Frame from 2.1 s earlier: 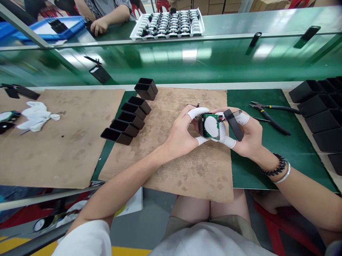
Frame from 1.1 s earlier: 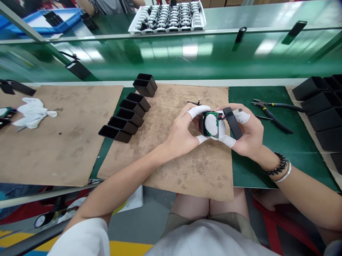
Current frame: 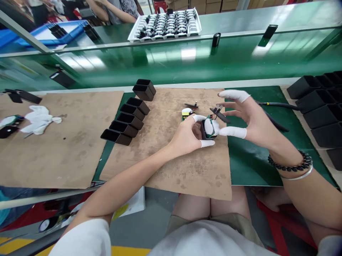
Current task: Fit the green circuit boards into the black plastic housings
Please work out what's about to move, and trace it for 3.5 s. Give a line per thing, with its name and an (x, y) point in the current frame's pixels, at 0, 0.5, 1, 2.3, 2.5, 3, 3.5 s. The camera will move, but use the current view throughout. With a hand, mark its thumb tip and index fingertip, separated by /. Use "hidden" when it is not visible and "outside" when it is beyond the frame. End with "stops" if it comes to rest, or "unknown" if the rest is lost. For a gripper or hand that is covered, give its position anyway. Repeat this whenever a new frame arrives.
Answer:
right hand: (213, 134)/(214, 105) (222, 122)/(220, 117) (210, 127)/(214, 128) (210, 143)/(208, 123) (217, 139)/(223, 116) (230, 153)/(225, 126) (231, 151)/(222, 125)

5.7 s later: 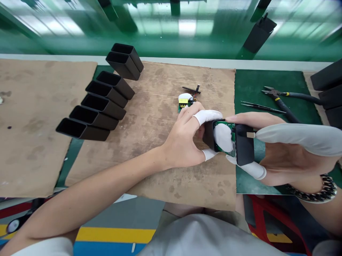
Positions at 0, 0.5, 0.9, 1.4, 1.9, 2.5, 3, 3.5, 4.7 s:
black plastic housing: (210, 134) (212, 136) (210, 132) (211, 124) (212, 124) (209, 132) (211, 132) (209, 133) (208, 131)
green circuit board with black plug cap: (224, 137) (220, 133) (217, 131) (218, 119) hidden hidden hidden hidden hidden
left hand: (222, 146)/(224, 121) (223, 146)/(221, 120) (224, 145)/(215, 120) (217, 135)/(208, 117) (195, 106)/(193, 87) (212, 121)/(215, 105) (218, 141)/(210, 124) (209, 138)/(210, 127) (193, 95)/(190, 84)

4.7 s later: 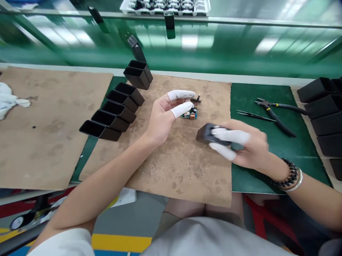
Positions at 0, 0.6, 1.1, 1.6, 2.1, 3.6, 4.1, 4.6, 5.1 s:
black plastic housing: (207, 134) (204, 140) (210, 129) (210, 125) (207, 121) (202, 124) (211, 50) (134, 36) (134, 36)
green circuit board with black plug cap: hidden hidden hidden hidden hidden (215, 125) (218, 49) hidden hidden
black plastic housing: (141, 70) (141, 70) (141, 70) (141, 70) (141, 70) (141, 70) (141, 70) (141, 70) (171, 78)
left hand: (195, 106)/(193, 97) (207, 131)/(205, 128) (194, 104)/(196, 103) (220, 141)/(210, 108) (215, 132)/(199, 99) (211, 135)/(210, 109) (208, 131)/(212, 107) (210, 134)/(216, 130) (176, 91)/(163, 66)
right hand: (210, 145)/(206, 140) (206, 146)/(202, 142) (211, 140)/(207, 133) (214, 118)/(211, 121) (220, 115)/(210, 121) (207, 134)/(212, 118) (221, 54)/(231, 36) (152, 66)/(133, 63) (179, 83)/(162, 62)

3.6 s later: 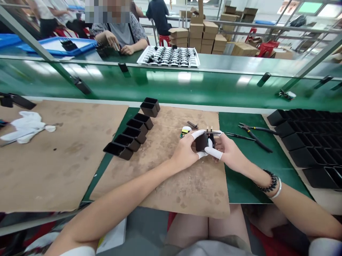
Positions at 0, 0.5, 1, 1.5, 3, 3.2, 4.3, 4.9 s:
black plastic housing: (202, 142) (200, 94) (74, 89) stops
green circuit board with black plug cap: (211, 143) (201, 91) hidden hidden (67, 87) stops
black plastic housing: (152, 104) (152, 104) (152, 104) (174, 109) (198, 139) (195, 143) stops
green circuit board with black plug cap: (186, 132) (186, 132) (186, 132) (186, 132) (210, 133) (203, 141) stops
left hand: (208, 152)/(206, 132) (206, 149)/(207, 130) (207, 151)/(212, 148) (179, 118)/(170, 101) (206, 149)/(201, 129) (204, 148)/(203, 130) stops
right hand: (205, 151)/(208, 139) (210, 94)/(216, 83) (161, 101)/(147, 98) (182, 114)/(170, 100) (208, 143)/(214, 121) (204, 149)/(206, 132) (205, 151)/(207, 133) (206, 150)/(206, 135)

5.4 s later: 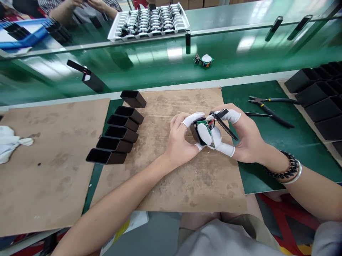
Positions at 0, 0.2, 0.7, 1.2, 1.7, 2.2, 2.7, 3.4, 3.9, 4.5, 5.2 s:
black plastic housing: (196, 132) (196, 131) (193, 121) (188, 119) (198, 127) (201, 135) (186, 117) (183, 115) (194, 127) (195, 131) (195, 132)
green circuit board with black plug cap: (205, 133) (204, 132) (192, 118) (191, 117) (202, 125) (210, 136) (212, 132) (220, 104) (210, 124) (208, 130) (206, 132)
green circuit board with black plug cap: (206, 60) (206, 60) (206, 60) (179, 63) (192, 98) stops
left hand: (204, 137)/(204, 118) (204, 137)/(203, 117) (207, 133)/(194, 113) (204, 130)/(189, 107) (212, 138)/(198, 113) (210, 149)/(207, 127) (199, 126)/(186, 111) (196, 121)/(181, 107) (209, 138)/(200, 112) (216, 144)/(204, 114) (215, 144)/(205, 116)
right hand: (208, 143)/(207, 124) (207, 142)/(206, 122) (206, 133)/(198, 104) (179, 70)/(184, 58) (203, 106)/(201, 83) (205, 121)/(207, 120) (212, 128)/(210, 117) (225, 106)/(216, 108) (210, 147)/(213, 109) (210, 151)/(212, 113) (209, 152)/(210, 118)

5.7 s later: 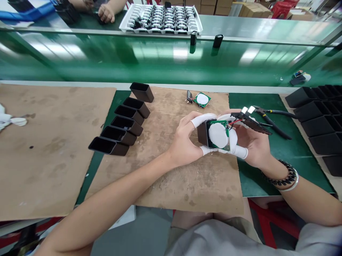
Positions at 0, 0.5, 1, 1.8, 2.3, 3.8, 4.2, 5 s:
black plastic housing: (204, 134) (204, 135) (204, 134) (204, 134) (209, 136) (207, 127) (204, 131) (210, 127)
left hand: (223, 147)/(218, 119) (217, 145)/(217, 119) (215, 143)/(218, 119) (216, 144)/(215, 120) (216, 151)/(211, 124) (188, 107)/(183, 92) (189, 110)/(187, 98) (216, 136)/(205, 114)
right hand: (219, 154)/(220, 120) (220, 154)/(220, 126) (219, 154)/(220, 123) (217, 150)/(219, 124) (223, 125)/(221, 104) (210, 134)/(208, 126) (205, 136)/(207, 128) (214, 119)/(209, 121)

